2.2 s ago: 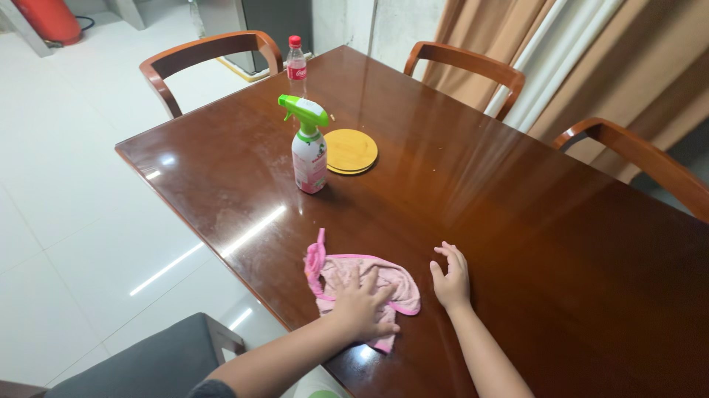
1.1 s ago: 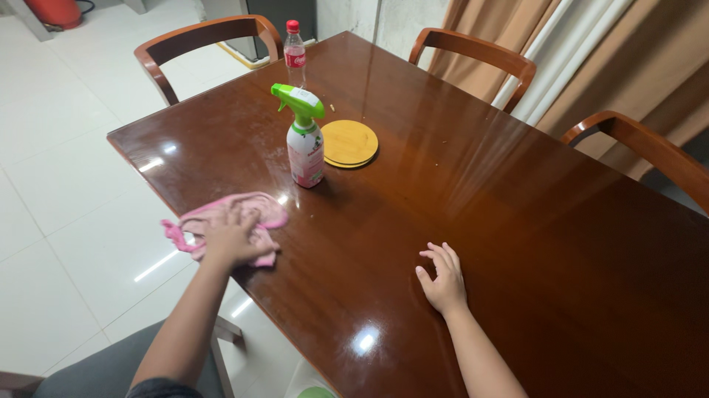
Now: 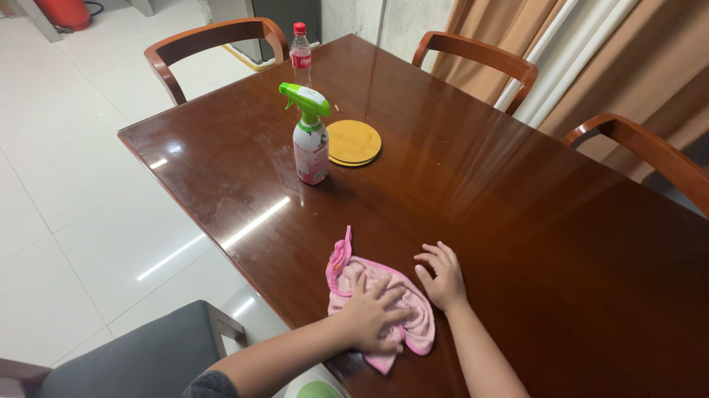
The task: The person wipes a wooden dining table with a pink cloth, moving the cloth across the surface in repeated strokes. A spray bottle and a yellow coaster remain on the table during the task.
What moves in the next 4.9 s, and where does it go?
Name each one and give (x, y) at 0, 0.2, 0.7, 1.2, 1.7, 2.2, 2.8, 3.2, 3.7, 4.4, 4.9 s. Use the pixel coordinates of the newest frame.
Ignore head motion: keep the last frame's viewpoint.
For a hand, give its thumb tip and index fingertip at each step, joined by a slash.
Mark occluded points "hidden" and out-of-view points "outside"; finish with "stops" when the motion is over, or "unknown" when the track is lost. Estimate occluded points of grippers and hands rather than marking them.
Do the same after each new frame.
pink cloth: (380, 304) (378, 292) (404, 286) (411, 303) (413, 299) (437, 257) (416, 274) (419, 272) (420, 279) (430, 289) (418, 284)
left hand: (397, 347)/(410, 312) (391, 301)/(396, 281) (375, 238)/(388, 240) (374, 263)/(362, 233) (370, 232)/(364, 233) (387, 204)/(383, 200) (374, 236)/(364, 230) (377, 230)/(371, 231) (426, 262)/(425, 251) (396, 235)/(385, 203) (325, 170)/(290, 146)
right hand: (417, 267)/(419, 257) (402, 289)/(406, 271) (452, 282)/(436, 280) (460, 291)/(465, 263) (473, 270)/(470, 265) (526, 246)/(522, 241) (472, 279)/(480, 268) (480, 271)/(479, 274) (444, 268)/(431, 249) (464, 272)/(470, 260) (391, 307)/(401, 273)

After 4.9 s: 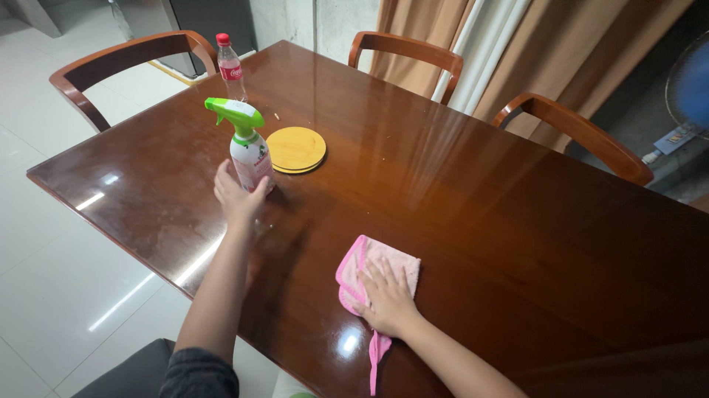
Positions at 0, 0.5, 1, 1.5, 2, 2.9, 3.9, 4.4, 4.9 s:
pink cloth: (378, 279) (350, 249) (492, 242) (530, 274) (521, 278) (519, 278) (385, 226) (508, 239) (670, 335)
spray bottle with green trigger: (249, 153) (250, 149) (285, 184) (395, 242) (403, 245) (388, 251) (285, 193) stops
left hand: (268, 180)/(226, 161) (267, 122)/(229, 116) (300, 156)/(286, 145) (430, 229)/(416, 215) (452, 213)/(435, 199) (426, 215)/(412, 219) (297, 174)/(269, 147) (381, 247)/(393, 229) (433, 271)/(430, 244)
right hand: (355, 307)/(361, 272) (334, 269)/(333, 245) (469, 244)/(476, 231) (507, 274)/(513, 259) (499, 275)/(505, 259) (494, 277)/(503, 261) (366, 243)/(370, 220) (482, 240)/(492, 223) (639, 315)/(678, 313)

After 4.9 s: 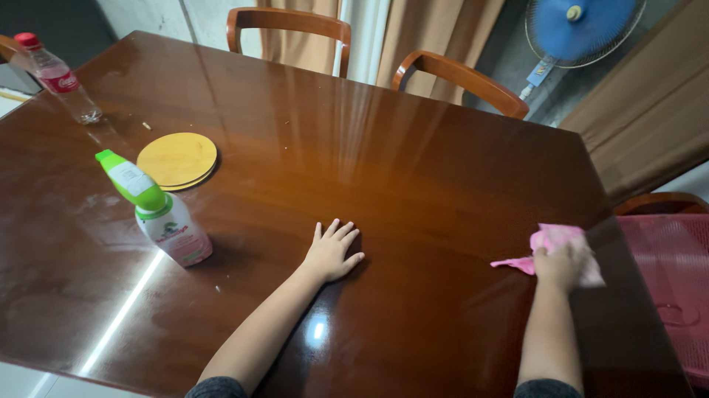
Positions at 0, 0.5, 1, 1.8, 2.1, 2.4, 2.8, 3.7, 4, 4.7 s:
pink cloth: (564, 254) (500, 220) (350, 214) (497, 253) (603, 301) (651, 365) (584, 391) outside (578, 368) (404, 233)
left hand: (361, 257)/(354, 229) (363, 261)/(353, 229) (353, 246)/(334, 215) (378, 270)/(377, 229) (397, 295)/(396, 254) (406, 307)/(401, 269) (435, 348)/(437, 310) outside/(456, 360) (413, 379)/(425, 341) (333, 302)/(322, 265)
right hand: (540, 244)/(567, 234) (472, 214)/(492, 203) (341, 233)/(339, 204) (480, 268)/(487, 242) (574, 302)/(595, 283) (610, 346)/(645, 340) (545, 386)/(578, 365) outside/(651, 395) (543, 379)/(568, 349) (387, 249)/(398, 221)

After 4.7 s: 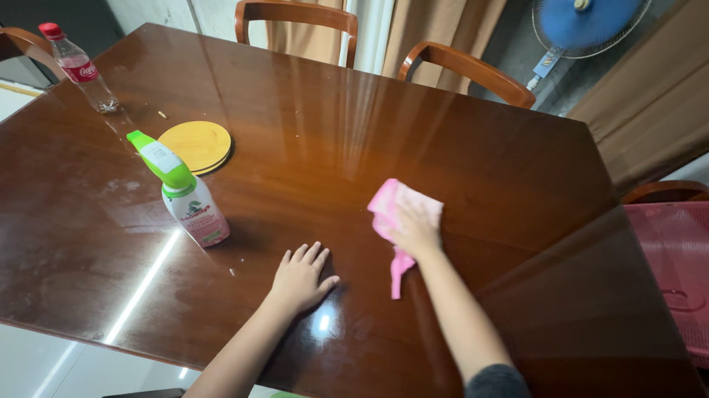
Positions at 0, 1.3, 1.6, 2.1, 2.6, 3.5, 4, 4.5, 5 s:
pink cloth: (404, 217) (389, 211) (293, 241) (207, 326) (301, 242) (235, 326) (263, 337) (140, 302) (129, 299)
left hand: (336, 280)/(325, 246) (284, 247)/(285, 225) (269, 244)/(272, 221) (203, 259)/(207, 239) (220, 274)/(220, 248) (247, 337)/(232, 310) (311, 349)/(255, 299) (186, 287)/(118, 269) (180, 294)/(124, 263)
right hand: (388, 232)/(398, 206) (384, 217)/(383, 208) (292, 249)/(288, 240) (211, 320)/(193, 308) (293, 264)/(293, 242) (261, 292)/(250, 286) (296, 256)/(289, 253) (292, 263)/(289, 258) (288, 264)/(285, 259)

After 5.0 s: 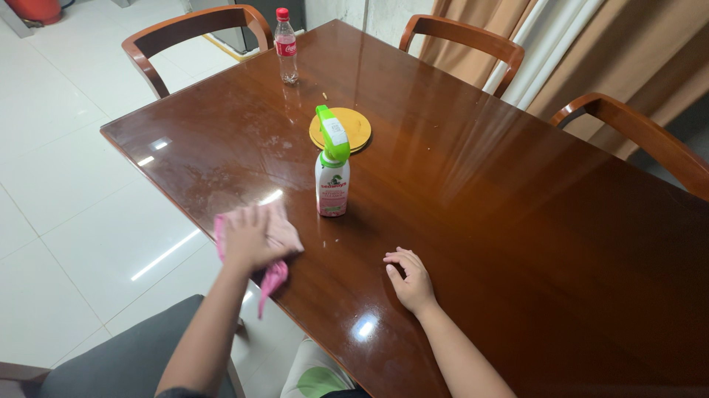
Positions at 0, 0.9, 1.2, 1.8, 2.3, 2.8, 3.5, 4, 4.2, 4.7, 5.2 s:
pink cloth: (258, 237) (353, 309) (404, 292) (608, 344) (454, 337) (389, 346) outside outside outside (461, 364) outside
left hand: (293, 250)/(264, 207) (336, 284)/(328, 248) (353, 294)/(343, 255) (378, 321)/(381, 276) (376, 305)/(384, 286) (371, 305)/(381, 284) (380, 307)/(386, 291) (375, 309)/(388, 291) (373, 308)/(386, 292) (410, 344)/(420, 318) (465, 394)/(481, 366)
right hand: (389, 266)/(387, 260) (344, 349)/(329, 311) (388, 312)/(389, 279) (576, 330)/(602, 316) (429, 363)/(440, 322) (368, 384)/(371, 341) outside outside outside (438, 383)/(443, 349) outside

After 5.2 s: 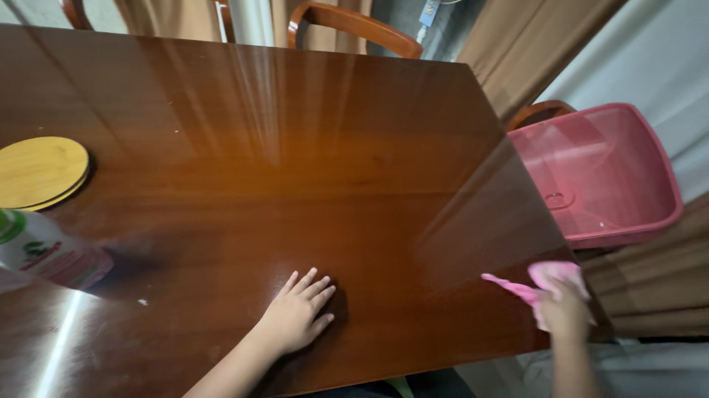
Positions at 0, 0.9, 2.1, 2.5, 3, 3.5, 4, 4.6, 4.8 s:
pink cloth: (557, 295) (346, 280) (323, 253) (195, 237) (144, 355) (229, 326) (325, 294) (297, 258) (308, 227)
left hand: (329, 318)/(330, 286) (311, 306)/(297, 260) (357, 273)/(341, 224) (240, 237)/(200, 202) (205, 355)/(162, 307) (275, 357)/(262, 290) (354, 329)/(354, 264) (258, 271)/(245, 241) (257, 272)/(244, 239)
right hand: (536, 292)/(541, 274) (358, 299)/(349, 262) (384, 248)/(385, 222) (381, 248)/(381, 223) (374, 252)/(373, 228) (372, 250)/(370, 228) (361, 269)/(360, 240) (288, 298)/(266, 270) (293, 259)/(284, 228)

